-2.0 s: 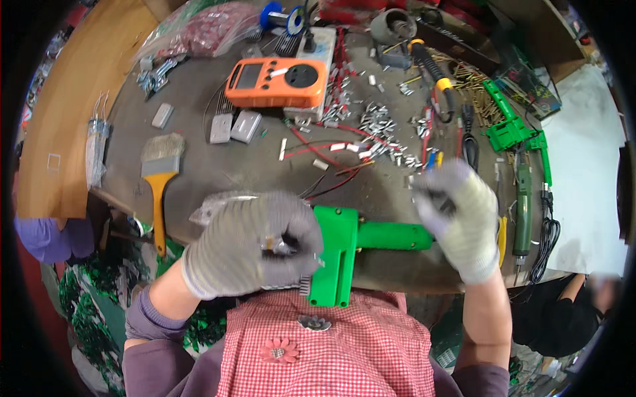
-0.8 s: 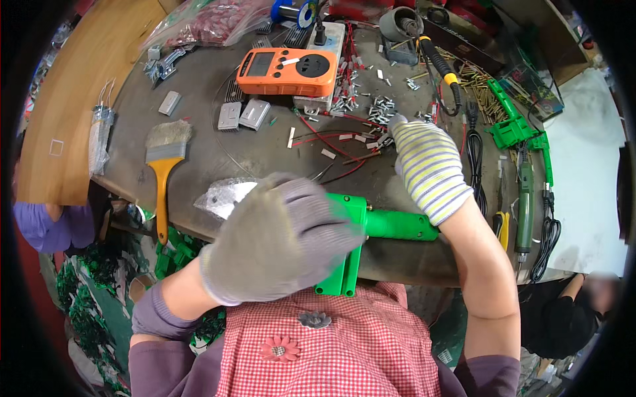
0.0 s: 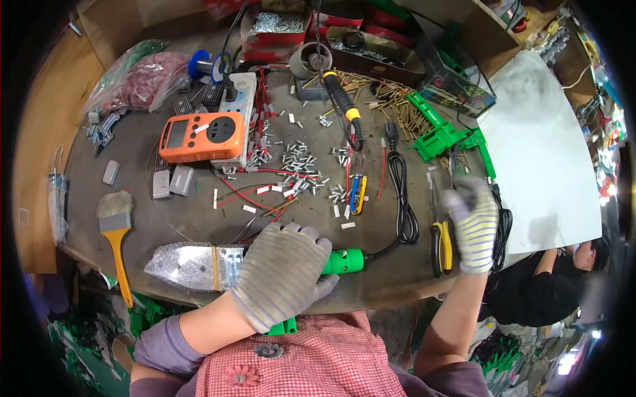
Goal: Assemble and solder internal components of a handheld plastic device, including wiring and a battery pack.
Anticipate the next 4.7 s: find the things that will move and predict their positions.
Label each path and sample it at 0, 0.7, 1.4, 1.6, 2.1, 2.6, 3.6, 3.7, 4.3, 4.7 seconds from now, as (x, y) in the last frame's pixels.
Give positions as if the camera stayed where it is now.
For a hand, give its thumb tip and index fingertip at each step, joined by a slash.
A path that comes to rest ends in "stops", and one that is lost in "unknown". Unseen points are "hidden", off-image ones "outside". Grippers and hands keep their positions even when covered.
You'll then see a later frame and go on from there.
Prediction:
assembled green pipe welder with cord: (288, 266) (280, 265) (283, 265) (281, 264) (283, 263) (295, 250) (293, 257) (299, 256) (299, 258) (301, 287)
dark green electric screwdriver: (464, 194) (489, 239) (455, 259) (448, 256) (454, 298) outside outside outside outside outside
left hand: (328, 280)/(314, 260) (333, 277)/(328, 246) (335, 275)/(323, 255) (333, 274)/(322, 255) (333, 271)/(324, 252) (336, 244)/(323, 221) (275, 278)/(301, 242) (280, 280)/(306, 243) (281, 279)/(306, 238) (286, 296)/(317, 275)
right hand: (444, 196)/(455, 181) (507, 266)/(469, 157) (416, 296)/(399, 229) (415, 300)/(400, 219) (391, 314)/(405, 227) (406, 389)/(403, 300) outside/(350, 331) outside outside/(310, 375) outside/(299, 329)

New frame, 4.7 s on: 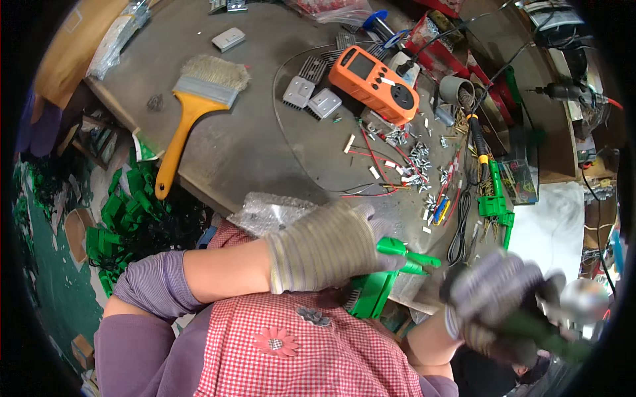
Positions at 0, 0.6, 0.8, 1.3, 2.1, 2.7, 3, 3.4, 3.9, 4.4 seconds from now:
assembled green pipe welder with cord: (383, 263) (382, 257) (381, 257) (373, 256) (367, 257) (368, 258) (365, 258) (366, 258) (371, 261) (379, 258)
dark green electric screwdriver: (532, 328) (521, 273) (517, 273) (472, 278) (444, 289) (441, 291) (461, 277) (455, 269) (451, 268) (460, 262)
left hand: (357, 265)/(402, 259) (372, 267)/(391, 260) (362, 269)/(387, 262) (336, 270)/(355, 216) (332, 270)/(347, 221) (323, 273)/(358, 222) (324, 275)/(355, 222) (326, 276)/(351, 221) (327, 282)/(350, 226) (335, 279)/(351, 226)
right hand: (516, 340)/(498, 283) (488, 305)/(476, 236) (488, 296)/(471, 225) (524, 283)/(516, 263) (490, 296)/(481, 284) (491, 297)/(480, 285) (507, 283)/(500, 263) (507, 272)/(498, 252) (491, 264)/(484, 256) (497, 258)/(493, 249)

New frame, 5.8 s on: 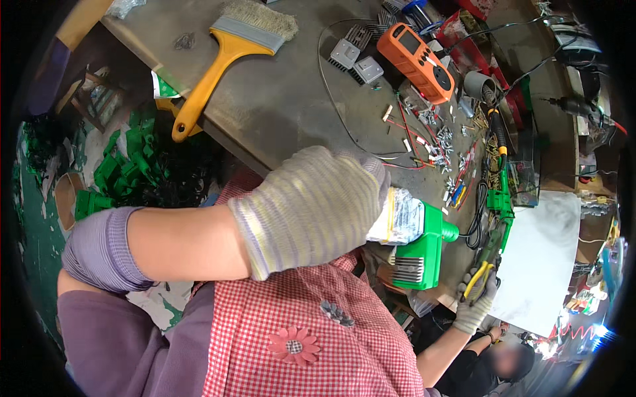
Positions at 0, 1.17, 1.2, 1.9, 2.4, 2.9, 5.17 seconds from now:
assembled green pipe welder with cord: (422, 230) (421, 229) (422, 228) (418, 228) (389, 206) (385, 210) (360, 203)
dark green electric screwdriver: (492, 250) (492, 250) (492, 250) (492, 250) (485, 255) (462, 248) (498, 268)
yellow and black pliers: (481, 273) (435, 294) (423, 290) (469, 252) (462, 262) stops
left hand: (342, 232)/(365, 175) (366, 255)/(360, 285) (364, 251)/(364, 288) (347, 247)/(346, 261) (294, 215)/(336, 154) (346, 230)/(372, 165) (324, 223)/(369, 165)
right hand: (495, 274)/(490, 264) (425, 307)/(454, 272) (410, 306)/(432, 271) (457, 267)/(480, 248) (473, 267)/(492, 263) (507, 255)/(499, 233) (522, 266)/(512, 252)

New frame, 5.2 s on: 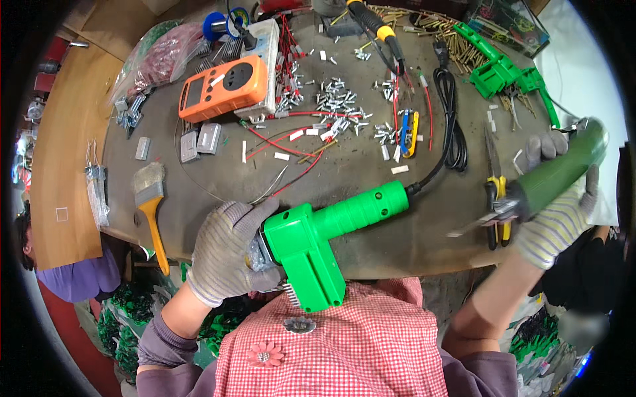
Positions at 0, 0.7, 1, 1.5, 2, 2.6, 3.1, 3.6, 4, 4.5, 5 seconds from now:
assembled green pipe welder with cord: (296, 236) (314, 235) (229, 263) (150, 362) (144, 326) hidden hidden hidden hidden hidden hidden
dark green electric screwdriver: (552, 177) (527, 129) hidden hidden hidden hidden hidden (533, 158) stops
bubble-wrapped heating plate with wires: (97, 192) (97, 192) (97, 192) (97, 192) (97, 192) (97, 192) (99, 185) (134, 203) (173, 237) (237, 268) (230, 270)
bubble-wrapped heating plate with wires: hidden hidden hidden hidden hidden hidden (103, 190) (138, 212) (130, 229) stops
black plastic ring: hidden hidden hidden hidden hidden hidden (458, 61) (401, 230) (398, 236) (402, 229) (341, 267)
left hand: (277, 270)/(274, 203) (359, 225)/(380, 154) (238, 156)/outside unknown
right hand: (578, 161)/(555, 142) (520, 146)/(538, 117) (458, 72)/(462, 49) (440, 14)/(441, 13) (422, 8)/(427, 9) (442, 7)/(446, 19) (456, 69)/(452, 55) (417, 249)/(416, 232) (396, 256)/(404, 227) (397, 246)/(405, 188) (346, 288)/(350, 232)

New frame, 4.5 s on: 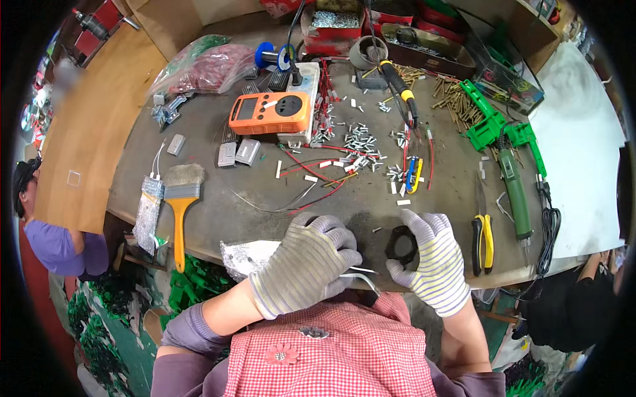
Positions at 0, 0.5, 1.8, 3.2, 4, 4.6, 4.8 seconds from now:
green plastic housing half: (524, 136) (524, 136) (524, 136) (461, 177) (329, 209) (348, 211) (346, 210)
bubble-wrapped heating plate with wires: (260, 260) (256, 260) (282, 259) (293, 257) stops
black plastic ring: (402, 246) (355, 265) (336, 262) hidden (338, 264) stops
bunch of long brass screws: hidden hidden hidden hidden (442, 119) (396, 186) (394, 190)
left hand: (345, 281)/(357, 254) (336, 285)/(344, 243) (319, 292)/(340, 235) (373, 269)/(394, 202) (301, 224)/(285, 193) (318, 239)/(305, 196) (321, 244)/(304, 201)
right hand: (396, 265)/(408, 215) (351, 293)/(366, 237) (341, 293)/(354, 222) (508, 199)/(510, 187) (441, 124)/(443, 114) (393, 178)/(398, 171) (392, 176)/(397, 176)

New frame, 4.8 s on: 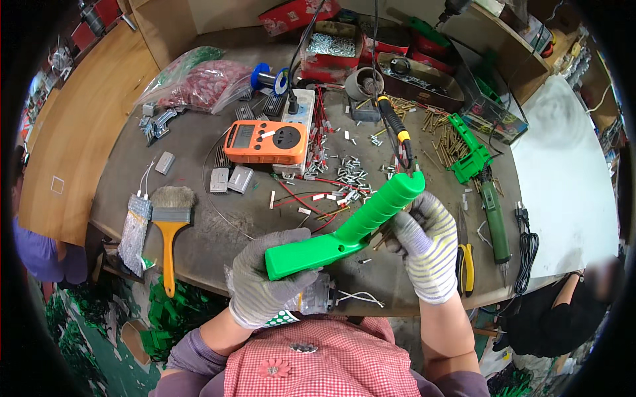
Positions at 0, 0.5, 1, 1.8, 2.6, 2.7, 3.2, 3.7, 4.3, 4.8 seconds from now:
dark green electric screwdriver: (494, 220) (494, 220) (494, 220) (494, 220) (494, 220) (494, 220) (494, 220) (494, 220) (514, 226) (459, 268)
green plastic housing half: (338, 241) (333, 236) (327, 231) (319, 217) (366, 292) (368, 293) (353, 288) (350, 282) stops
bubble-wrapped heating plate with wires: (300, 296) (300, 296) (300, 296) (300, 296) (274, 288) stops
black plastic ring: (333, 296) (333, 296) (333, 296) (333, 296) (330, 295) (326, 296) (326, 294) (317, 291) stops
bunch of long brass screws: (390, 228) (378, 223) (360, 227) (351, 220) hidden hidden hidden hidden hidden hidden
left hand: (317, 276)/(301, 235) (318, 275)/(305, 234) (320, 267)/(301, 228) (313, 264)/(298, 226) (332, 323)/(351, 255) (327, 318)/(349, 254) (328, 318)/(344, 248) (326, 312)/(348, 226) (331, 315)/(358, 235) (329, 314)/(360, 237)
right hand: (389, 216)/(392, 215) (377, 227)/(384, 216) (361, 227)/(366, 222) (349, 234)/(359, 218) (402, 307)/(390, 290) (403, 309)/(392, 291) (394, 302)/(378, 284) (387, 291)/(367, 278) (513, 239)/(519, 221) (512, 255)/(492, 238)

